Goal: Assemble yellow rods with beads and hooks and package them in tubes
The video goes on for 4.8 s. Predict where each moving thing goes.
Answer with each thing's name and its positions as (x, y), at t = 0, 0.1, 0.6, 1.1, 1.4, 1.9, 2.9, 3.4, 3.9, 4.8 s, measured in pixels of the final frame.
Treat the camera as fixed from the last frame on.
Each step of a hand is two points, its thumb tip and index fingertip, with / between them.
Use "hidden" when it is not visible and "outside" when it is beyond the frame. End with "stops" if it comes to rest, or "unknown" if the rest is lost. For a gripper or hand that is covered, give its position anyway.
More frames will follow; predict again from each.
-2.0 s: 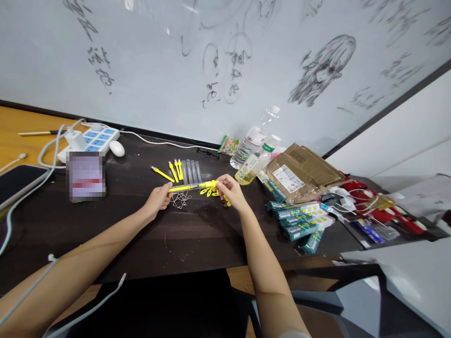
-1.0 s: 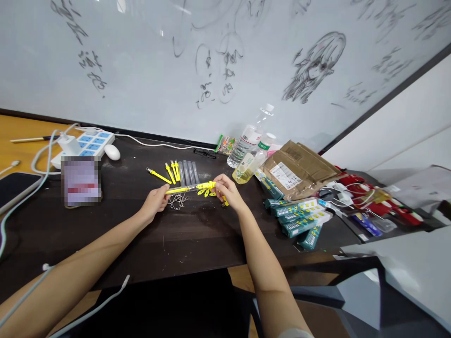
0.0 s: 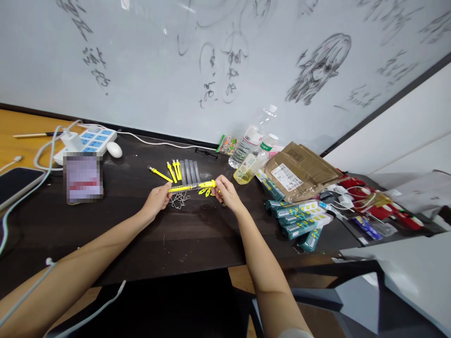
left hand: (172, 183)/(168, 196) (171, 183)/(168, 197) (172, 183)/(168, 197) (178, 186)/(173, 195) (176, 183)/(178, 194) stops

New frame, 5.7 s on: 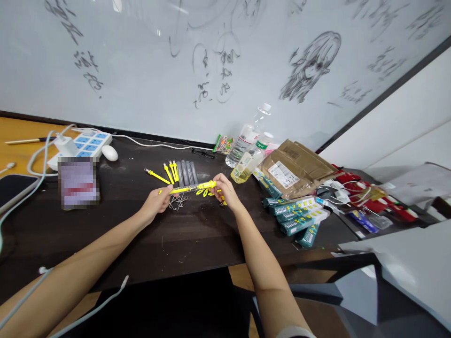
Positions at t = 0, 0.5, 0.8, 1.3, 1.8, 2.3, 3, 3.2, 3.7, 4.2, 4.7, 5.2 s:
yellow spring scale with clear tube: (188, 189) (188, 188) (188, 188) (187, 190) (186, 191) (188, 191) (189, 189) (190, 189) (192, 190) (190, 202) (178, 223) (175, 218)
left hand: (174, 186)/(176, 197) (174, 186)/(175, 197) (174, 185)/(175, 197) (174, 186)/(172, 197) (174, 187)/(170, 199) (176, 188)/(170, 199) (182, 195)/(178, 206) (182, 198)/(184, 202) (184, 200)/(181, 208) (188, 214)/(190, 207) (190, 214)/(191, 190) (185, 205)/(182, 185)
right hand: (215, 181)/(215, 186) (214, 181)/(216, 188) (216, 179)/(216, 188) (211, 182)/(212, 189) (213, 180)/(214, 195) (217, 177)/(213, 197) (215, 178)/(211, 178) (215, 178)/(211, 179) (215, 178)/(211, 178) (207, 183)/(204, 185) (193, 193)/(195, 194) (195, 192)/(191, 190)

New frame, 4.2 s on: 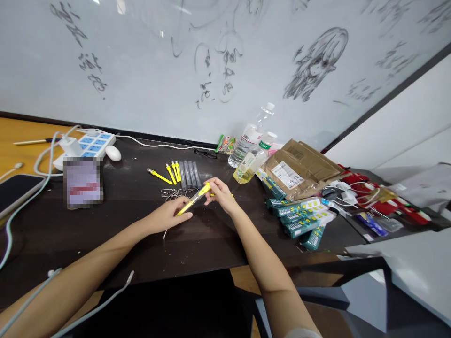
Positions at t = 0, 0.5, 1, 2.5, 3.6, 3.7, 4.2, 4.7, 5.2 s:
yellow spring scale with clear tube: (192, 202) (179, 224) (177, 219) (170, 208) (169, 206) stops
left hand: (190, 214)/(191, 207) (191, 215)/(193, 190) (186, 206)/(184, 185) (177, 195)/(170, 178) (176, 193)/(167, 174) (176, 194)/(168, 175) (177, 192)/(171, 176) (172, 188)/(164, 174) (173, 190)/(164, 174)
right hand: (209, 183)/(205, 185) (194, 193)/(196, 195) (196, 193)/(192, 190) (180, 200)/(178, 200) (190, 187)/(192, 189) (189, 188)/(191, 190) (187, 191)/(188, 192) (191, 188)/(193, 189) (192, 192)/(193, 190)

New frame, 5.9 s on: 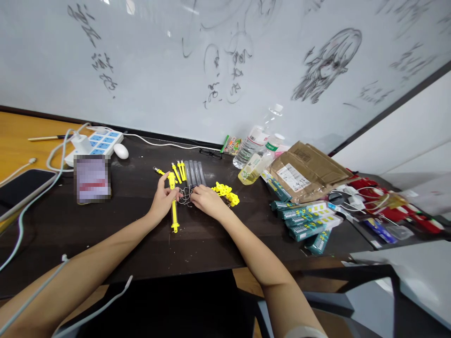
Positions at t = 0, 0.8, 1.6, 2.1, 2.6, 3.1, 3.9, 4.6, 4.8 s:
yellow spring scale with clear tube: (173, 202) (178, 207) (176, 204) (175, 202) (179, 211) (178, 214) stops
metal wire hanging loop: (189, 194) (192, 190) (192, 191) (199, 190) (194, 191) (191, 191) (192, 191) (193, 195) (192, 195)
left hand: (179, 189)/(170, 173) (186, 192)/(180, 175) (183, 190)/(175, 173) (181, 192)/(174, 172) (188, 200)/(186, 179) (188, 202)/(188, 184) (186, 200)/(189, 185) (188, 202)/(191, 188) (188, 202)/(191, 188)
right hand: (192, 200)/(193, 202) (196, 189)/(200, 186) (197, 190)/(196, 187) (202, 189)/(201, 185) (197, 191)/(197, 188) (195, 193)/(191, 191) (197, 195)/(191, 190) (195, 193)/(192, 191) (194, 194)/(193, 195)

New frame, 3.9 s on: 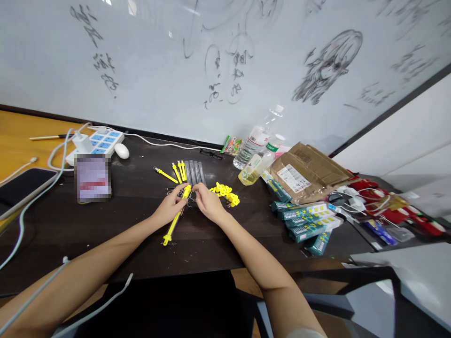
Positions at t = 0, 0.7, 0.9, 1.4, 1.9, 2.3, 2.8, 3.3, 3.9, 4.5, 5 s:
yellow spring scale with clear tube: (177, 215) (178, 217) (177, 216) (177, 217) (177, 218) (178, 218) (175, 213) (175, 218) (170, 216) (167, 216) (177, 221)
left hand: (187, 200)/(189, 186) (188, 202)/(191, 188) (188, 202)/(192, 188) (188, 202)/(191, 189) (189, 203)/(192, 191) (189, 201)/(191, 189) (184, 196)/(189, 187) (189, 191)/(187, 192) (188, 190)/(188, 193) (184, 190)/(189, 194) (193, 201)/(195, 192)
right hand: (197, 195)/(191, 190) (195, 193)/(192, 191) (194, 194)/(194, 196) (194, 195)/(193, 198) (193, 196)/(192, 200) (192, 197)/(190, 199) (190, 195)/(192, 196) (188, 197)/(187, 196) (188, 195)/(193, 192) (187, 196)/(193, 193) (199, 189)/(199, 186)

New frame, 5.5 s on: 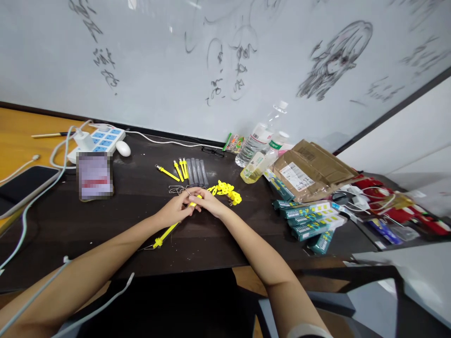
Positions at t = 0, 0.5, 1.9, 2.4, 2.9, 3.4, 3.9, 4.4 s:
yellow spring scale with clear tube: (178, 222) (183, 209) (210, 194) (213, 190) (215, 192) (217, 194) (219, 196) (221, 196)
left hand: (193, 209)/(201, 190) (195, 199)/(192, 188) (203, 220)/(204, 204) (202, 210)/(202, 218) (204, 215)/(207, 218) (207, 234)/(201, 233) (205, 230)/(201, 233) (207, 232)/(200, 238)
right hand: (188, 198)/(188, 198) (200, 186)/(197, 185) (227, 170)/(218, 175) (231, 169)/(223, 174) (236, 168)/(225, 173) (236, 169)/(223, 174) (237, 170)/(222, 175) (239, 169)/(225, 173)

